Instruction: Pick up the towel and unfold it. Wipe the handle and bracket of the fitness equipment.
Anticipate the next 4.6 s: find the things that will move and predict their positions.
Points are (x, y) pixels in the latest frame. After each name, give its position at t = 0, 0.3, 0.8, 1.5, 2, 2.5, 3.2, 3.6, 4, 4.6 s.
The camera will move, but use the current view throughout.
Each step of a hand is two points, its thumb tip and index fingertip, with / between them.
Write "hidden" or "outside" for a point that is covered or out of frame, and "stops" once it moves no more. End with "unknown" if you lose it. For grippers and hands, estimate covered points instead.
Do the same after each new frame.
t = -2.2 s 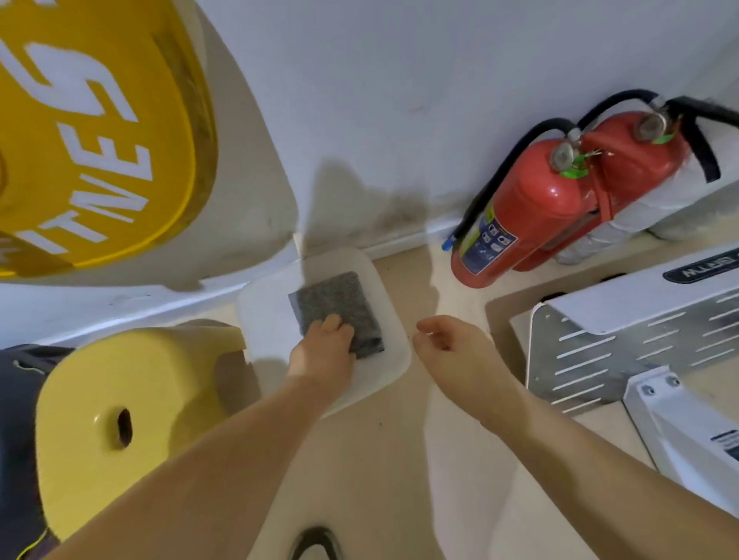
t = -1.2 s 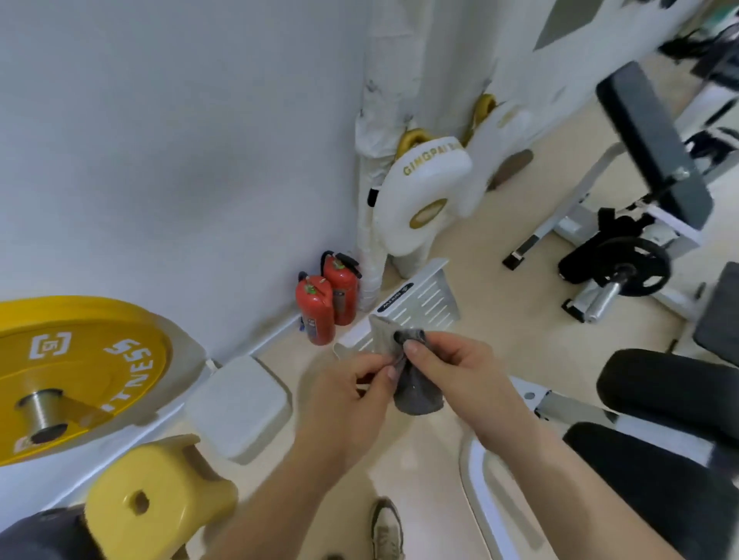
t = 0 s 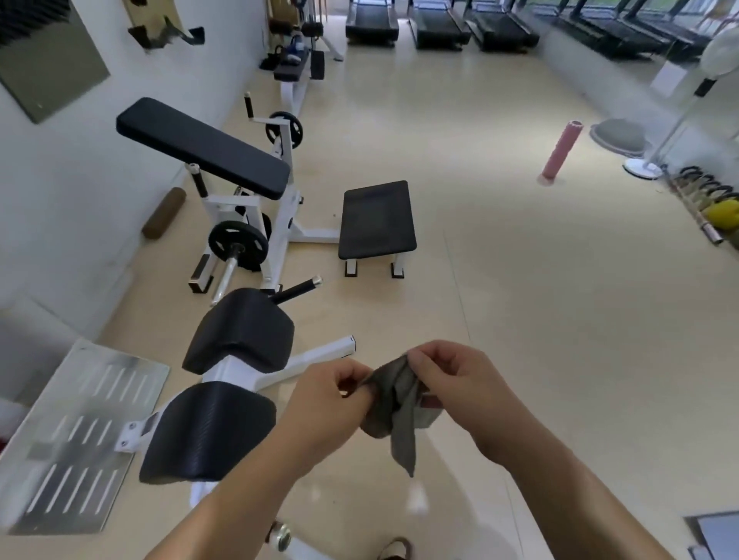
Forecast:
gray towel: (398, 404) (461, 294) (447, 156) (375, 85) (352, 69) (282, 66) (249, 67) (258, 78) (266, 108) (265, 113)
left hand: (371, 389)/(384, 386) (435, 263)/(445, 265) (420, 146)/(437, 163) (370, 83)/(369, 77) (340, 65)/(341, 64) (280, 67)/(276, 65) (251, 72)/(250, 70) (259, 82)/(259, 84) (275, 106)/(266, 113) (270, 115)/(261, 120)
right hand: (412, 356)/(404, 370) (470, 260)/(469, 270) (438, 134)/(434, 135) (371, 77)/(366, 82) (352, 55)/(350, 58) (292, 57)/(291, 60) (250, 65)/(246, 68) (247, 82)/(248, 86) (241, 92)/(246, 95) (239, 99)/(245, 100)

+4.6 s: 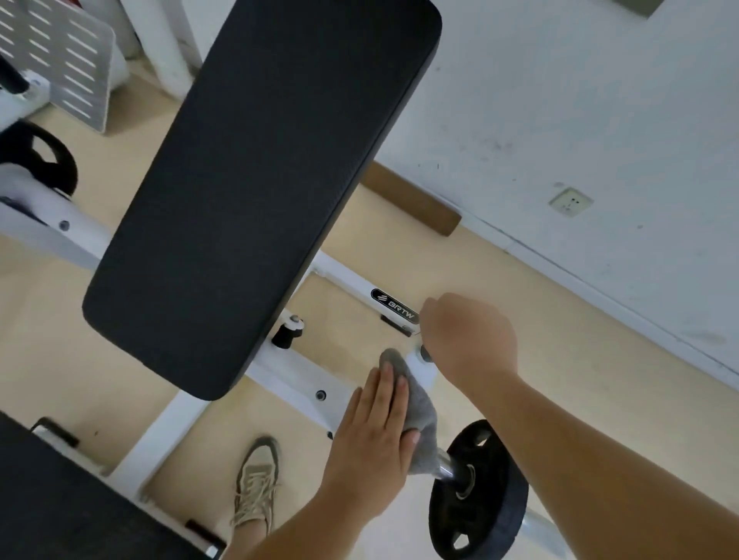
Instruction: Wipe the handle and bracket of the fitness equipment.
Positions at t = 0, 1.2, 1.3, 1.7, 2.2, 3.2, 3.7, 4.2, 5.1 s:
gray towel: (412, 406) (425, 382) (412, 409) (403, 397) (377, 422) (375, 452) (422, 393) (426, 383) (312, 416)
left hand: (412, 429)/(395, 379) (415, 375)/(401, 336) (404, 412)/(393, 366) (420, 418)/(386, 368) (407, 441)/(378, 391) (387, 462)/(363, 412) (418, 387)/(401, 346) (419, 370)/(405, 331) (315, 397)/(311, 358)
right hand: (436, 300)/(444, 332) (437, 300)/(447, 326) (441, 301)/(449, 326) (441, 306)/(448, 329) (444, 302)/(452, 327) (441, 303)/(450, 329) (438, 300)/(445, 324) (438, 299)/(449, 325) (353, 386)/(368, 360)

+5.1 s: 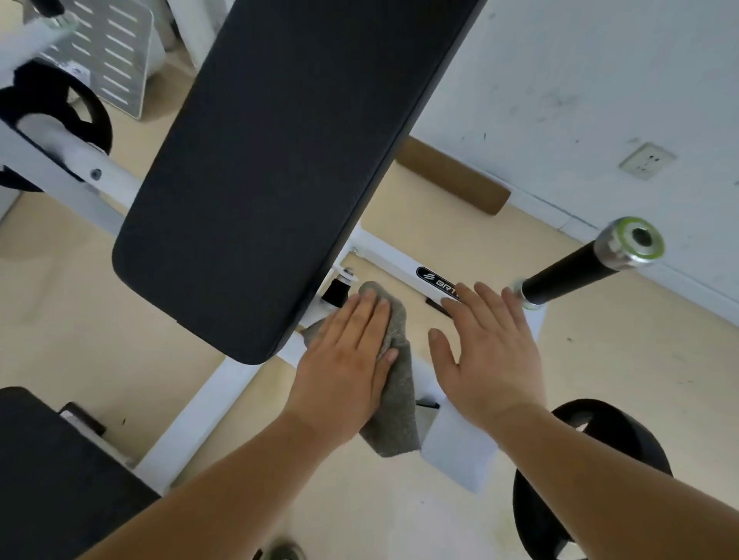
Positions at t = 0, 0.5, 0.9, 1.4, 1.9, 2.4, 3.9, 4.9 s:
gray towel: (383, 372) (373, 349) (372, 335) (372, 340) (377, 336) (385, 357) (354, 365) (384, 350)
left hand: (389, 347)/(378, 304) (389, 338)/(380, 338) (399, 363)/(399, 349) (403, 373)/(405, 348) (400, 384)/(405, 353) (412, 366)/(405, 346) (374, 378)/(372, 375) (384, 333)/(330, 350)
right hand: (438, 331)/(448, 307) (444, 326)/(448, 318) (446, 332)/(448, 322) (445, 329)/(448, 325) (446, 326)/(448, 327) (445, 327)/(447, 327) (452, 329)/(454, 336) (444, 331)/(444, 340)

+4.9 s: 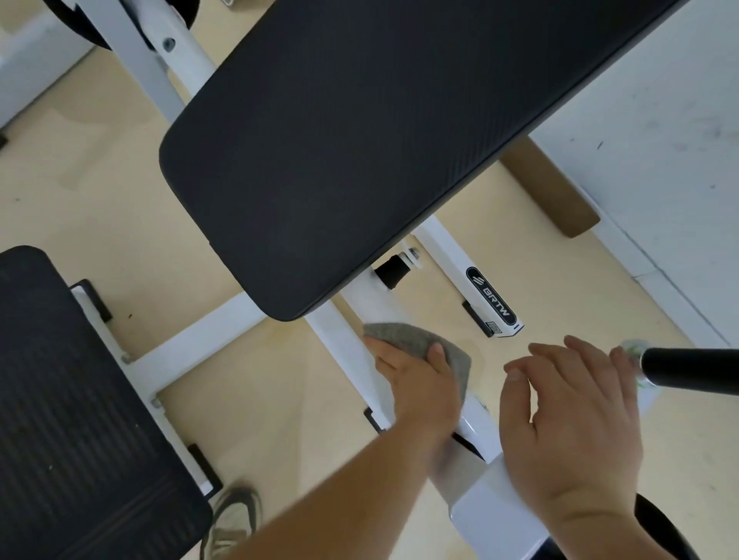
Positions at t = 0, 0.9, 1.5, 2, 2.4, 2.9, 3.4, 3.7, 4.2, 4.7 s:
gray towel: (425, 356) (428, 364) (403, 326) (410, 333) (399, 319) (435, 433) (441, 466) (422, 475) (430, 492) (428, 497)
left hand: (432, 338)/(364, 333) (440, 345)/(369, 335) (416, 298)/(345, 296) (416, 307)/(351, 309) (403, 290)/(340, 297) (448, 482)/(472, 413) (441, 454)/(478, 459) (426, 441)/(447, 452) (432, 449)/(451, 417) (426, 434)/(448, 430)

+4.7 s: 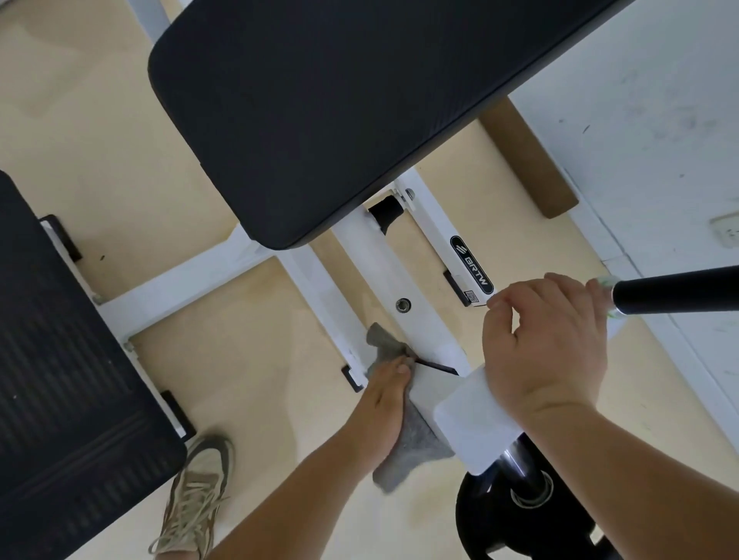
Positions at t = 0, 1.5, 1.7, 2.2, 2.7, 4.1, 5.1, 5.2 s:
gray towel: (406, 418) (417, 463) (401, 426) (381, 381) (380, 398) (377, 386) (373, 393) (365, 421)
left hand: (409, 360)/(429, 362) (422, 396)/(460, 381) (404, 405)/(438, 385) (388, 407)/(418, 383) (392, 388)/(408, 367) (390, 389)/(412, 376) (379, 420)/(398, 392) (371, 445)/(397, 429)
right hand: (509, 303)/(496, 311) (475, 362)/(490, 361) (472, 382)/(522, 337) (480, 386)/(509, 349) (486, 394)/(511, 356) (451, 420)/(491, 390) (449, 421)/(485, 384) (441, 432)/(483, 383)

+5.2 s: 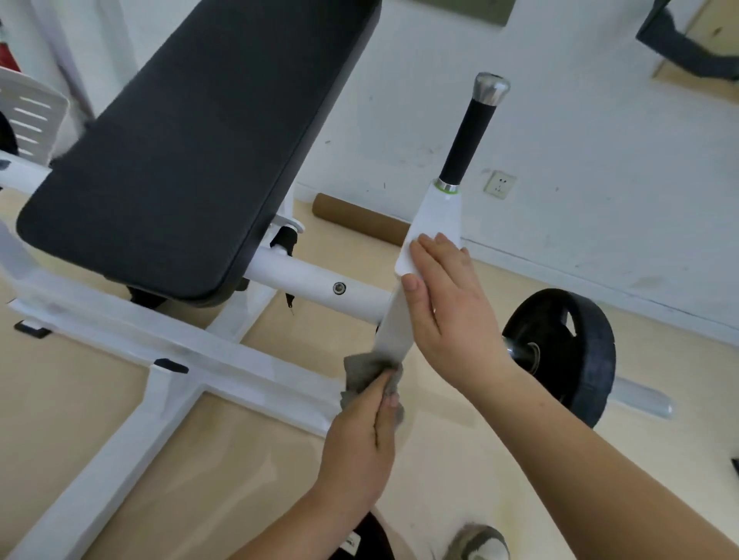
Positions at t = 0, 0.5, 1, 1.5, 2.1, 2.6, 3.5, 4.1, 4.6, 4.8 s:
gray towel: (369, 379) (447, 456) (472, 337) (435, 350) (432, 335) (436, 329) (433, 347) (467, 315) (449, 342) (463, 307)
left hand: (388, 393)/(398, 363) (448, 365)/(472, 350) (463, 263)/(461, 229) (461, 262)/(456, 235) (455, 261)/(453, 240) (454, 261)/(451, 241) (449, 263)/(448, 243) (453, 251)/(453, 239) (448, 248)/(458, 224) (455, 255)/(460, 224)
right hand: (408, 275)/(413, 247) (458, 349)/(432, 353) (507, 292)/(505, 290) (433, 307)/(429, 313) (431, 323)/(428, 319) (430, 329)/(427, 313) (422, 284)/(419, 312) (476, 282)/(454, 293) (455, 341)/(434, 311) (465, 305)/(450, 273)

